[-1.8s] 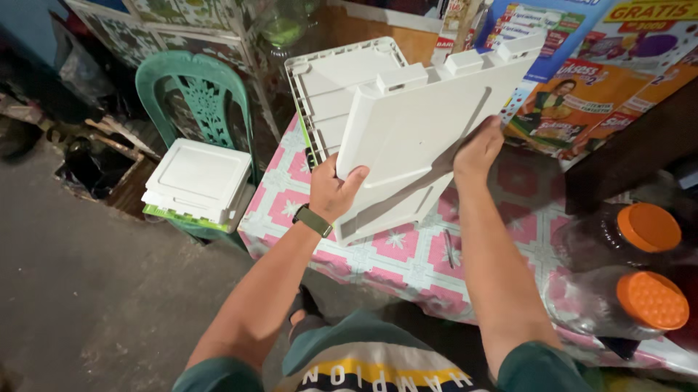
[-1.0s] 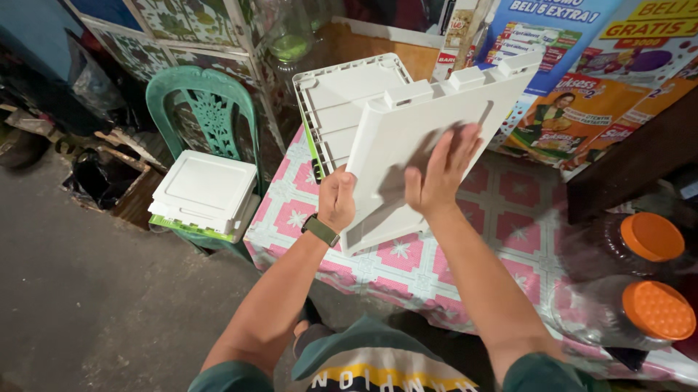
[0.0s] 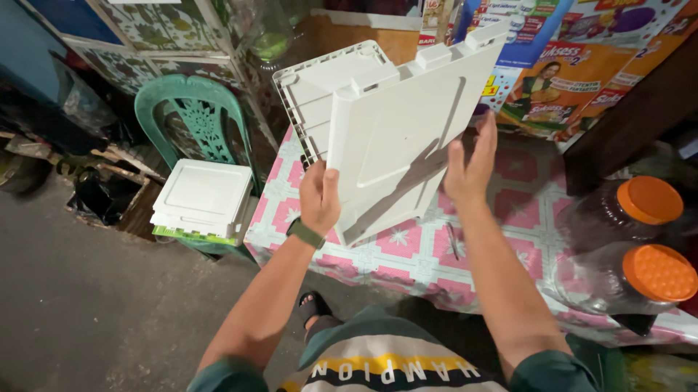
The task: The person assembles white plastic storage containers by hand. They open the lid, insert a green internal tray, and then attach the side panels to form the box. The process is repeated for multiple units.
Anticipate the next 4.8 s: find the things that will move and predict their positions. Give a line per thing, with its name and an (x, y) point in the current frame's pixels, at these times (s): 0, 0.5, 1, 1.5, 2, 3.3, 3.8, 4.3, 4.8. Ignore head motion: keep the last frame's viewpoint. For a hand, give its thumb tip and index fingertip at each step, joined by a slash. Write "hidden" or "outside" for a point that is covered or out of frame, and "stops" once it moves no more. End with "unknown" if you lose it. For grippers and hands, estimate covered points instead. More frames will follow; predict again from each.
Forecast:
white plastic cabinet with green doors: (363, 139) (365, 135) (364, 136) (364, 137) (360, 135) (307, 124) (311, 133) stops
left hand: (331, 171)/(335, 177) (348, 202)/(337, 180) (345, 192)/(335, 189) (345, 197)/(338, 190) (298, 195)/(292, 178) (310, 205)/(305, 177) (315, 205)/(307, 184) (300, 191)/(290, 176) (301, 194)/(298, 182)
right hand: (456, 142)/(490, 114) (451, 129)/(454, 117) (451, 134)/(457, 124) (450, 135)/(455, 128) (449, 134)/(455, 123) (307, 185)/(323, 166) (328, 202)/(323, 187) (330, 204)/(323, 185) (333, 205)/(326, 185)

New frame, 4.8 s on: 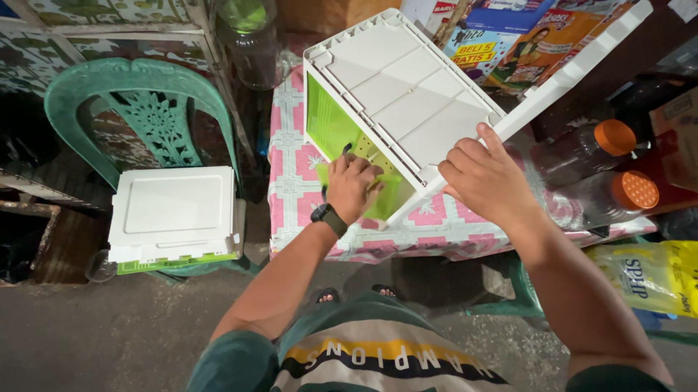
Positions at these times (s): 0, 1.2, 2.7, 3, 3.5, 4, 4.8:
left hand: (380, 186)/(379, 173) (386, 191)/(390, 185) (404, 187)/(394, 178) (406, 188)/(395, 180) (403, 188)/(396, 174) (404, 190)/(398, 177) (408, 193)/(379, 134)
right hand: (452, 191)/(450, 171) (452, 190)/(452, 171) (450, 191)/(449, 170) (448, 189)/(447, 170) (435, 186)/(435, 184) stops

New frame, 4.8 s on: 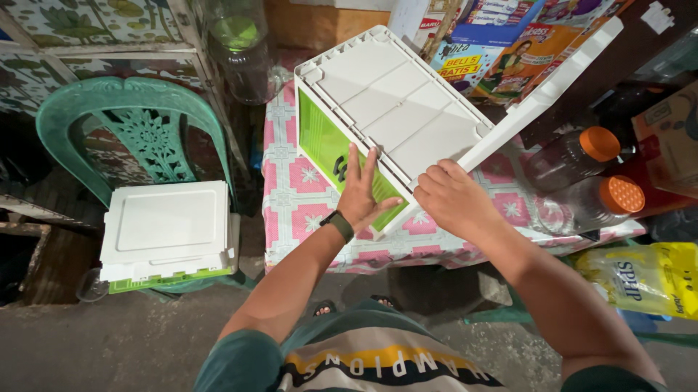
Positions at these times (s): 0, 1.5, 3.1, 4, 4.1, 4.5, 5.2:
white plastic cabinet with green doors: (389, 124) (401, 121) (405, 137) (408, 137) (415, 136) (421, 126) (448, 126)
left hand: (402, 203)/(372, 147) (401, 207)/(393, 171) (356, 154)/(336, 126) (355, 155)/(339, 129) (355, 155)/(340, 128) (353, 154)/(341, 127) (460, 131)/(459, 91)
right hand: (428, 197)/(426, 195) (410, 196)/(472, 176) (501, 163)/(503, 160) unknown

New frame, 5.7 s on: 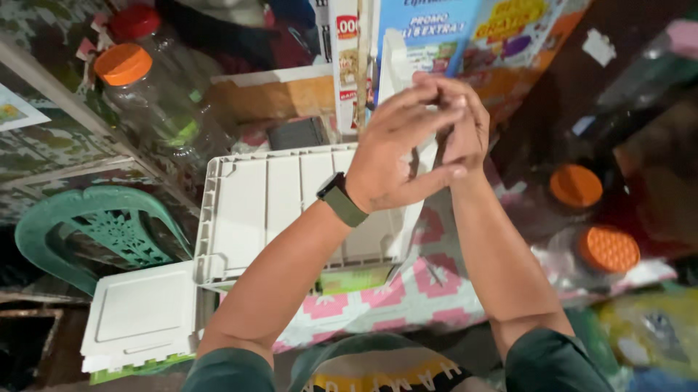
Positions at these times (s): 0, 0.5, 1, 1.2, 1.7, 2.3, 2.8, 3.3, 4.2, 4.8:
white plastic cabinet with green doors: (311, 212) (339, 148) (336, 112) (344, 117) (333, 180) (311, 206) (303, 209) (319, 196) (322, 176) (337, 182)
left hand: (459, 169)/(453, 120) (465, 125)/(445, 131) (458, 130)/(447, 134) (456, 133)/(446, 131) (463, 165)/(436, 120) (420, 223)/(405, 182) (442, 178)/(395, 128) (472, 159)/(464, 133) (462, 155)/(453, 141) (468, 146)/(465, 109)
right hand: (460, 93)/(434, 79) (412, 39)/(399, 52) (417, 37)/(396, 55) (416, 38)/(395, 56) (423, 51)/(402, 61) (385, 118)/(379, 129) (381, 108)/(376, 122) (404, 98)/(387, 104) (412, 43)/(409, 35) (429, 31)/(420, 8)

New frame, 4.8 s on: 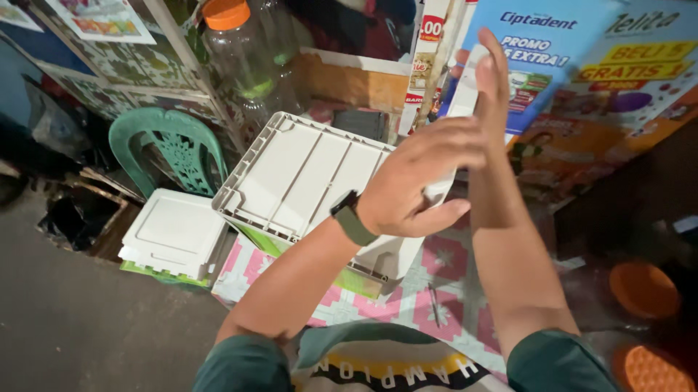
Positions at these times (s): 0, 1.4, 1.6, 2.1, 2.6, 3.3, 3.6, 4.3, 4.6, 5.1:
white plastic cabinet with green doors: (327, 194) (340, 204) (341, 202) (341, 199) (343, 198) (342, 204) (344, 201) (345, 206) stops
left hand: (458, 203)/(463, 163) (335, 286)/(327, 244) (339, 277)/(332, 243) (343, 262)/(332, 241) (333, 266)/(332, 241) (342, 257)/(335, 242) (350, 258)/(342, 247) (292, 232)/(276, 210) (281, 227)/(255, 203) (280, 231)/(252, 204)
right hand: (480, 69)/(483, 43) (416, 251)/(432, 221) (423, 243)/(436, 218) (415, 258)/(442, 226) (387, 281)/(412, 262) (432, 236)/(469, 204) (436, 221)/(443, 201) (440, 179)/(436, 165) (446, 178)/(441, 160) (446, 176)/(442, 155)

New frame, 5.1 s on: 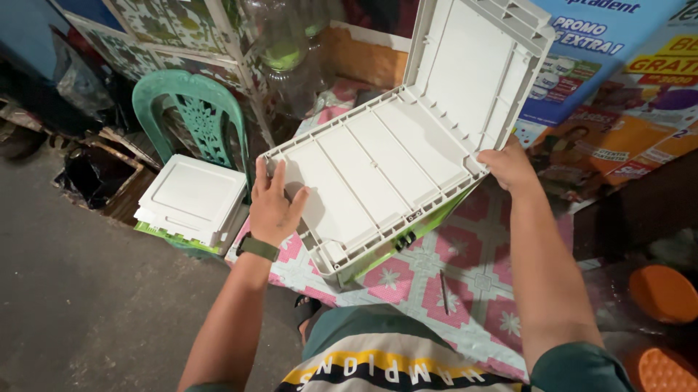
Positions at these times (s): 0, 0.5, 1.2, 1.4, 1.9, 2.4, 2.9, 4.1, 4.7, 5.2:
white plastic cabinet with green doors: (378, 174) (384, 181) (372, 171) (372, 167) (372, 169) (374, 172) (368, 171) (325, 187) stops
left hand: (307, 193)/(281, 163) (318, 181)/(296, 149) (312, 187)/(286, 163) (316, 189)/(297, 163) (319, 198)/(309, 171) (322, 196)/(309, 175) (315, 201)/(310, 188) (145, 285)/(142, 278) (162, 260)/(162, 257) (152, 252)/(150, 249)
right hand: (481, 155)/(479, 134) (477, 147)/(495, 131) (469, 136)/(487, 111) (464, 129)/(484, 105) (351, 250)/(352, 215) (347, 283)/(332, 244) (348, 282)/(331, 245) (168, 289)/(174, 265) (202, 251)/(208, 254) (186, 233)/(197, 238)

